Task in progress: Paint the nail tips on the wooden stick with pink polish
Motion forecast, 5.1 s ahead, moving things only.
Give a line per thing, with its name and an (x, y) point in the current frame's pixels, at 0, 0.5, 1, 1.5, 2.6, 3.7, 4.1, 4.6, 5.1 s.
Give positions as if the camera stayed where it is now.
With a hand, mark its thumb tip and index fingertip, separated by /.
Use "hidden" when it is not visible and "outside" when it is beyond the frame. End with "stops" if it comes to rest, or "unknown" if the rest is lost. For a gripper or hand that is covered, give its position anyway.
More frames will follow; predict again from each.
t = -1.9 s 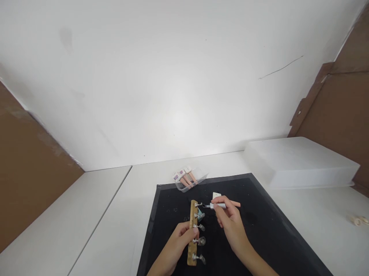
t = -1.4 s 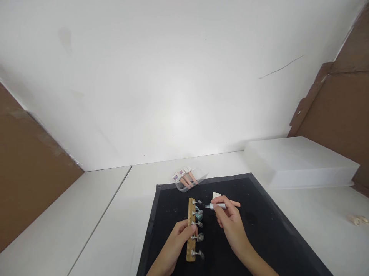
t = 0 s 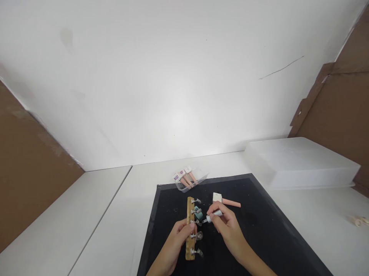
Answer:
wooden stick with nail tips: (190, 228) (190, 227) (190, 226) (189, 223) (188, 223) (187, 221) (188, 221) (190, 222) (191, 223)
left hand: (193, 220)/(195, 227) (192, 218)/(196, 225) (191, 216)/(194, 222) (189, 214)/(194, 220) (188, 214)/(193, 222) (187, 212)/(191, 220) (190, 214)/(194, 216) (197, 219)/(200, 224) (199, 222)/(201, 225)
right hand: (210, 214)/(210, 218) (212, 211)/(212, 215) (207, 215)/(205, 218) (207, 219)/(202, 222) (209, 216)/(208, 218) (208, 220)/(204, 224) (211, 213)/(211, 214) (209, 214)/(210, 218) (212, 211)/(211, 213)

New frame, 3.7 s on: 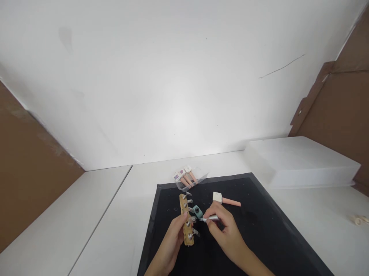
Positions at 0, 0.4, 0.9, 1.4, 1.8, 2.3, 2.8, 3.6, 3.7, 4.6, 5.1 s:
white polish brush cap: (211, 219) (216, 213) (215, 215) (216, 211) (217, 213) (215, 211) (217, 213) (216, 210) (216, 210) (214, 214) (216, 215)
left hand: (187, 211)/(192, 219) (190, 213)/(194, 216) (198, 219)/(200, 223) (199, 221)/(201, 224) (198, 220)/(201, 223) (199, 222)/(201, 223) (197, 220)/(200, 223) (197, 219)/(201, 223) (196, 219)/(200, 223) (195, 215)/(198, 221) (194, 216)/(198, 219)
right hand: (208, 219)/(205, 223) (212, 212)/(211, 213) (210, 213)/(210, 217) (212, 210)/(212, 212) (212, 209)/(212, 214) (210, 208)/(211, 212) (211, 209)/(212, 214) (211, 206)/(212, 211) (211, 206)/(213, 211) (208, 205)/(213, 214) (209, 206)/(214, 216)

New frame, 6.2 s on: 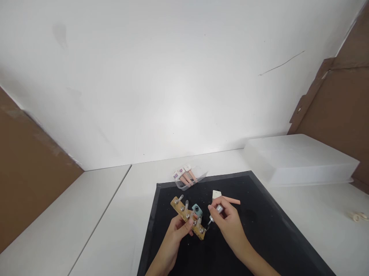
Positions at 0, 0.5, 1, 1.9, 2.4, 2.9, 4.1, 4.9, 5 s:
white polish brush cap: (216, 213) (217, 211) (218, 208) (214, 216) (215, 216) (217, 214) (211, 211) (207, 204) (207, 203)
left hand: (194, 216)/(198, 217) (194, 216)/(198, 218) (189, 210)/(194, 214) (189, 209)/(194, 215) (189, 208)/(194, 213) (189, 209)/(194, 215) (195, 217)/(198, 217) (187, 212)/(192, 214) (187, 213)/(191, 214)
right hand: (209, 207)/(212, 212) (210, 205)/(214, 211) (214, 201)/(216, 209) (206, 214)/(212, 221) (207, 215)/(211, 220) (209, 212)/(212, 217) (207, 209)/(207, 214) (206, 206)/(205, 200) (206, 207)/(205, 200)

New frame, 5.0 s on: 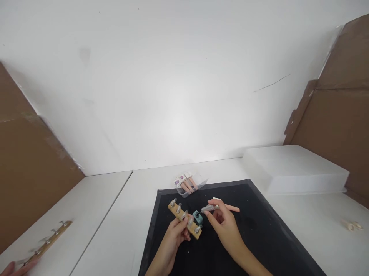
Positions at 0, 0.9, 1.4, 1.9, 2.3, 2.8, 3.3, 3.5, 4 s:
wooden stick with nail tips: (185, 219) (179, 220) (176, 218) stops
white polish brush cap: (208, 208) (197, 209) stops
left hand: (189, 216)/(193, 219) (185, 216)/(188, 218) (182, 213)/(185, 215) stops
right hand: (207, 211)/(206, 205) (200, 213)/(191, 210) (198, 213)/(194, 212) (195, 214)/(197, 208) (197, 213)/(195, 209) (194, 213)/(201, 210) (197, 216)/(193, 210) stops

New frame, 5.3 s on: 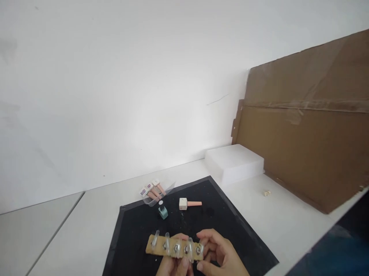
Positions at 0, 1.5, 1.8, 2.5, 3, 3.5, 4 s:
wooden stick with nail tips: outside outside outside (83, 243) (184, 224) (191, 237) (191, 238)

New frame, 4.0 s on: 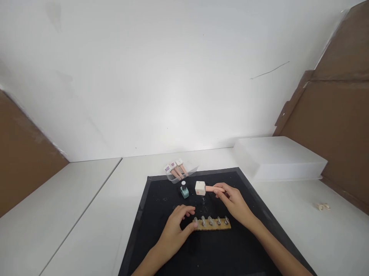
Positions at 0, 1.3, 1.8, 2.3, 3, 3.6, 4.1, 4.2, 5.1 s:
wooden stick with nail tips: (212, 224) (201, 230) stops
white polish bottle with long pink cap: (208, 189) (207, 187) (187, 154) (186, 164) hidden hidden (183, 166) stops
white polish bottle with long pink cap: (176, 169) (176, 169) (176, 169) (176, 169) (178, 165) (180, 160) (186, 227) (184, 225) (187, 210)
left hand: (196, 223)/(197, 210) (190, 218)/(183, 196) (175, 208)/(173, 194) (172, 204)/(172, 192) (170, 199)/(171, 191) (171, 200)/(172, 191) (177, 216)/(184, 209) (177, 216)/(181, 207) (179, 211)/(174, 213)
right hand: (216, 189)/(212, 190) (211, 189)/(208, 188) (187, 158)/(189, 154) (185, 166)/(187, 162) unknown

